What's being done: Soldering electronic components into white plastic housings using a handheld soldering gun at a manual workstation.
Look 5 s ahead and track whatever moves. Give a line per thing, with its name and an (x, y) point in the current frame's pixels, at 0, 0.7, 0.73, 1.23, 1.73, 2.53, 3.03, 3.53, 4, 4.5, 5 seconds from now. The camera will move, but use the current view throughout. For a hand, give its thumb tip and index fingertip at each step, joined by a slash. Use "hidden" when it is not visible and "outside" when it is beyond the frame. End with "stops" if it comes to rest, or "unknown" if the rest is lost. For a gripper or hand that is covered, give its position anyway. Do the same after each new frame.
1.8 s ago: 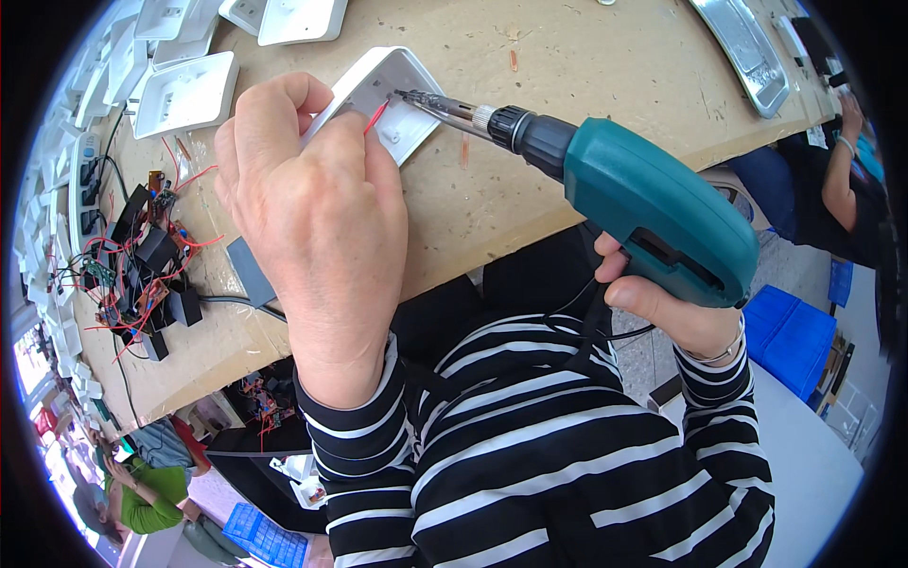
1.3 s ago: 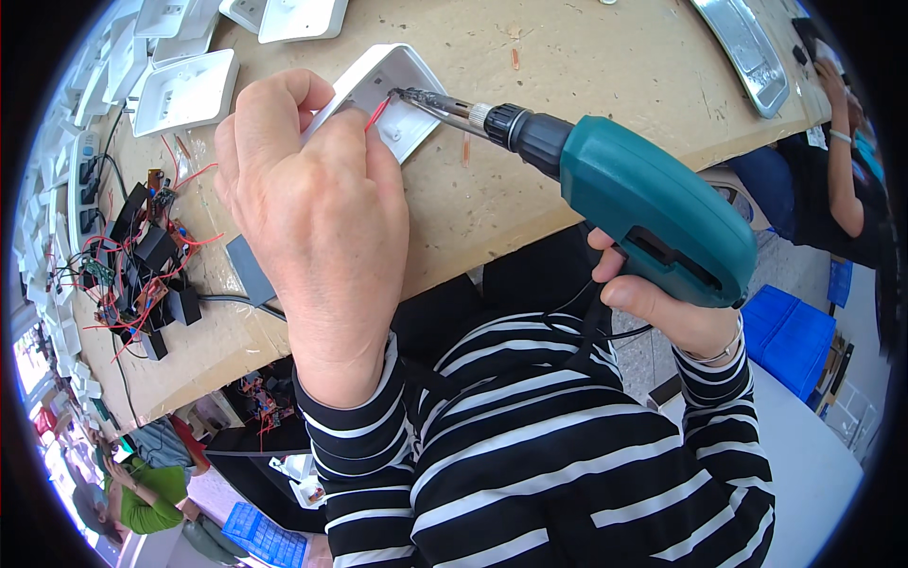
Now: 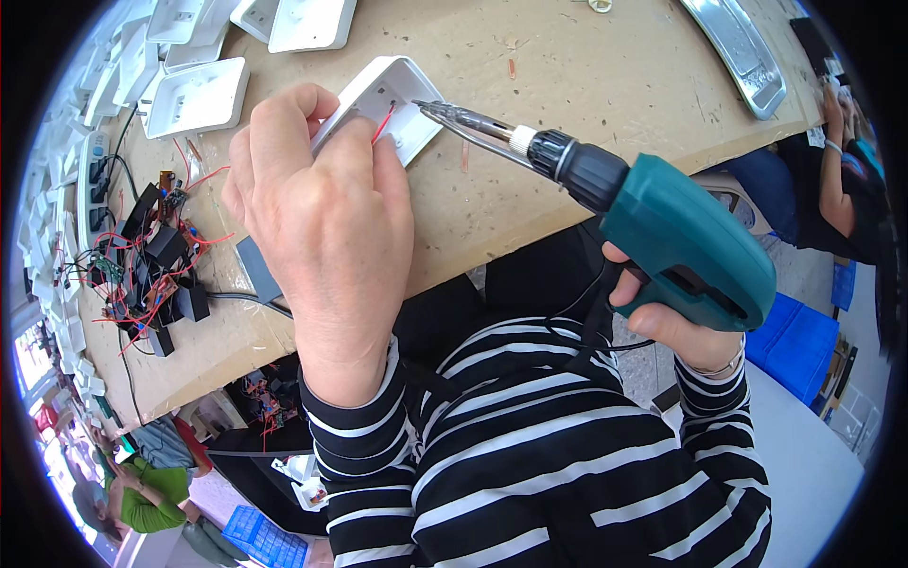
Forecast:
teal soldering gun: (678, 234) (697, 245) (697, 245) (672, 230) (652, 211) (643, 193) stops
black electronic module with red wires: (260, 267) (265, 293) (265, 294) (266, 273) (267, 264) stops
left hand: (371, 141)/(357, 119) (384, 154)/(381, 141) (385, 149)/(382, 138) (370, 132)/(368, 130) (370, 129)/(367, 123) (373, 125)/(371, 119) (372, 123)/(371, 117) (374, 124)/(372, 122) (373, 123)/(370, 125) (367, 120)/(363, 112) (367, 119)/(363, 111)
right hand: (622, 319)/(631, 230) (645, 329)/(658, 212) (644, 326)/(657, 211) (618, 312)/(631, 221) (603, 293)/(613, 206) (595, 278)/(604, 201) (595, 284)/(606, 189) (590, 284)/(606, 182) (594, 284)/(610, 185) (593, 287)/(606, 190) (588, 287)/(603, 189)

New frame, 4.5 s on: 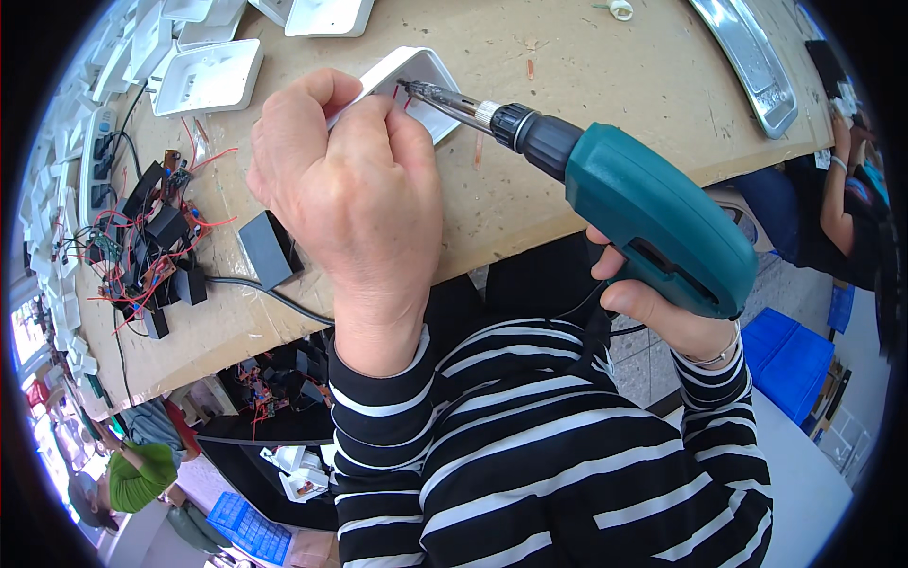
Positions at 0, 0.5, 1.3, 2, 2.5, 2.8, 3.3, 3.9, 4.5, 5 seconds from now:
teal soldering gun: (651, 210) (648, 207) (669, 229) (729, 249) (747, 229) (729, 264) (653, 221) (655, 218) (735, 231) (762, 236)
white plastic housing: (394, 104) (393, 103) (395, 101) (402, 98) (394, 99) (400, 101) (395, 98) (397, 98) (401, 100) (327, 107)
black electronic module with red wires: (268, 250) (268, 249) (268, 250) (271, 248) (269, 246) (271, 248) (268, 249) (269, 248) (268, 249) (288, 431)
left hand: (382, 111)/(378, 102) (382, 109)/(378, 101) (387, 114)/(382, 109) (394, 118)/(378, 102) (388, 120)/(375, 113) (391, 122)/(381, 114) (388, 124)/(379, 113) (391, 123)/(381, 115) (404, 137)/(384, 103) (359, 174)/(219, 95)
right hand: (597, 292)/(616, 197) (593, 292)/(613, 195) (617, 311)/(633, 221) (673, 321)/(689, 234) (705, 288)/(730, 200) (681, 326)/(695, 227) (605, 306)/(615, 215) (602, 306)/(613, 215) (688, 314)/(696, 189) (724, 301)/(734, 201)

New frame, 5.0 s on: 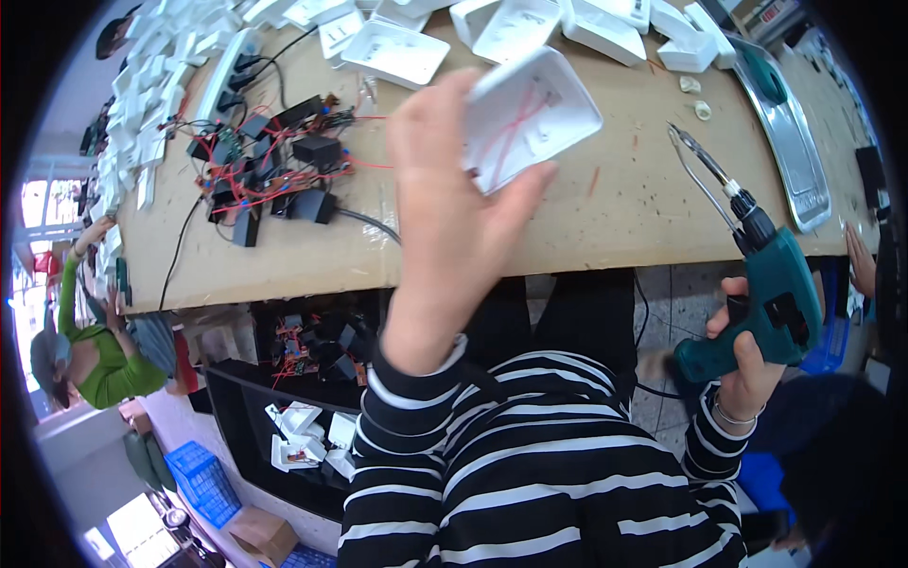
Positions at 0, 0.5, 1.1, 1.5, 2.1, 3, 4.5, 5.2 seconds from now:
teal soldering gun: (776, 291) (762, 280) (770, 271) (764, 259) (770, 279) (762, 256) (651, 143) (636, 142)
white plastic housing: (525, 118) (292, 424) hidden hidden hidden hidden hidden hidden
black electronic module with red wires: (339, 376) (310, 453) hidden hidden hidden hidden hidden hidden
white plastic housing: (396, 53) (396, 53) (395, 57) (467, 131) (505, 159) stops
black electronic module with red wires: hidden hidden hidden hidden hidden (266, 161) (381, 207) (382, 200)
left hand: (519, 172)/(458, 71) (301, 454)/(278, 405) (390, 71)/(338, 45) (428, 127)/(431, 86) (440, 188)/(420, 151) (229, 137)/(232, 136) (508, 212)/(511, 193) (489, 232)/(499, 216)
right hand: (743, 335)/(759, 267) (732, 330)/(741, 252) (741, 315)/(748, 249) (738, 299)/(741, 239) (739, 326)/(748, 254) (736, 306)/(738, 235) (647, 173)/(606, 132) (626, 167)/(596, 129)

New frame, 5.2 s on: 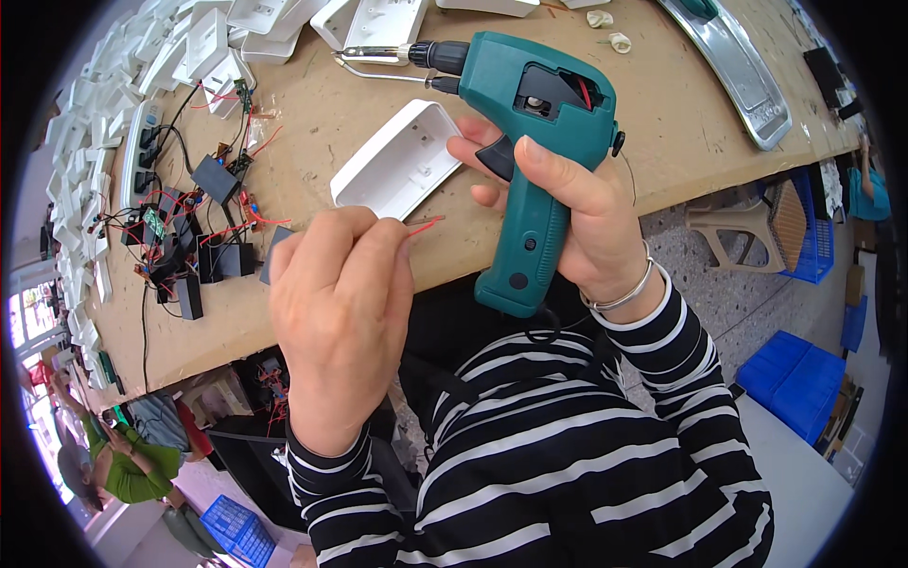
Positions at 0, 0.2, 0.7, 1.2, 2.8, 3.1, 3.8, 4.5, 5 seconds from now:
teal soldering gun: (536, 102) (537, 104) (557, 129) (685, 271) (634, 244) (634, 243) (632, 245) (637, 250) (641, 254)
white plastic housing: (400, 160) (400, 160) (410, 164) (417, 154) hidden hidden hidden hidden hidden
black electronic module with red wires: (278, 254) (294, 255) (299, 278) (302, 269) hidden hidden hidden hidden hidden
left hand: (397, 249)/(398, 232) (404, 241)/(402, 224) (415, 208)/(406, 195) (406, 180)/(401, 169) unknown
right hand: (526, 135)/(491, 100) (524, 135)/(493, 100) (542, 171)/(512, 121) (652, 347)/(636, 253) (598, 316)/(601, 235) (595, 324)/(602, 252) (591, 329)/(602, 241) unknown

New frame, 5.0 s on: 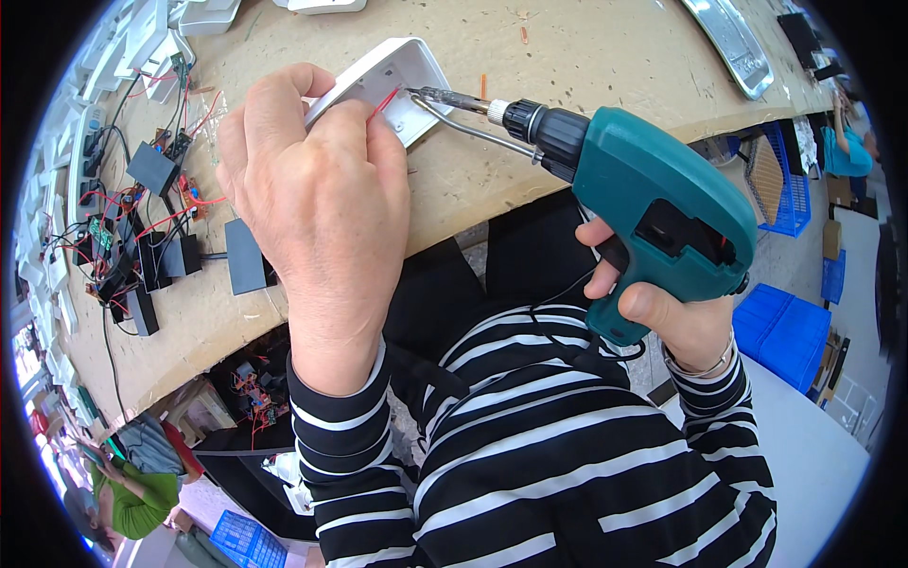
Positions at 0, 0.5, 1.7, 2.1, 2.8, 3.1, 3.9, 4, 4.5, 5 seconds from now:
teal soldering gun: (657, 197) (695, 225) (726, 218) (708, 227) (676, 213) (662, 204) (653, 187) (651, 186) (640, 186) (638, 187)
right hand: (623, 298)/(617, 179) (659, 320)/(648, 185) (705, 301)/(681, 184) (686, 318)/(655, 193) (644, 307)/(625, 176) (626, 306)/(623, 165) (612, 289)/(610, 171) (610, 289)/(607, 172) (590, 307)/(598, 160) (592, 292)/(592, 216)

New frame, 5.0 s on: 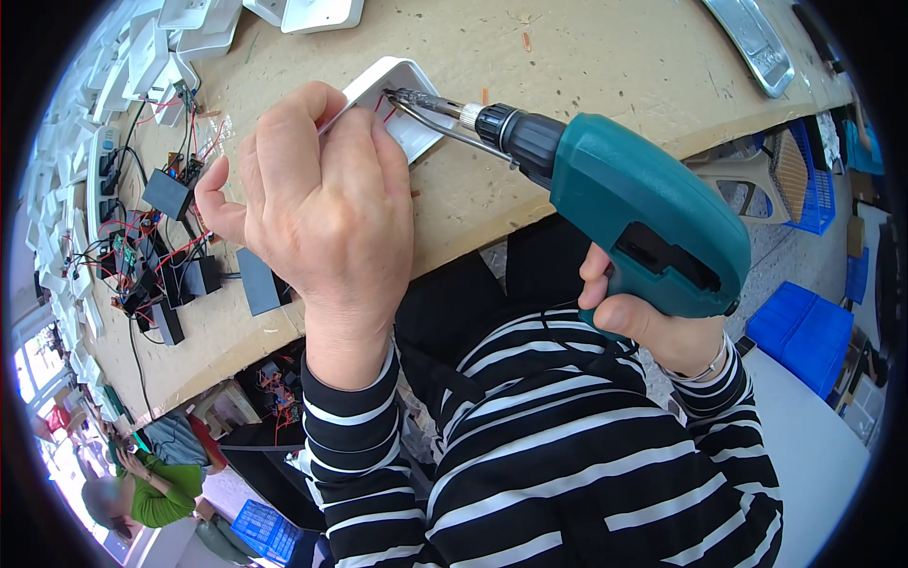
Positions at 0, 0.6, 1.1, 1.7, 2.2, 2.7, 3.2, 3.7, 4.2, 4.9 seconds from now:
teal soldering gun: (645, 207) (640, 212) (648, 219) (642, 222) (680, 255) (724, 240) (748, 239) (741, 203) (764, 187) (744, 172)
white plastic housing: (382, 113) (383, 113) (383, 112) (383, 113) (382, 112) (377, 123) (198, 247) (313, 469) hidden hidden
black electronic module with red wires: (261, 281) (261, 282) (261, 280) (261, 280) (262, 280) (256, 296) (236, 339) hidden hidden hidden
white plastic housing: (321, 10) (321, 10) (321, 10) (321, 10) (321, 10) (321, 10) (321, 10) (321, 10) outside (362, 147)
right hand: (593, 317)/(598, 237) (585, 333)/(590, 253) (588, 332)/(594, 240) (588, 331)/(591, 240) (616, 357)/(625, 225) (684, 323)/(684, 194) (709, 322)/(700, 202) (710, 298)/(687, 166) (743, 252)/(722, 156) (726, 241)/(707, 147)

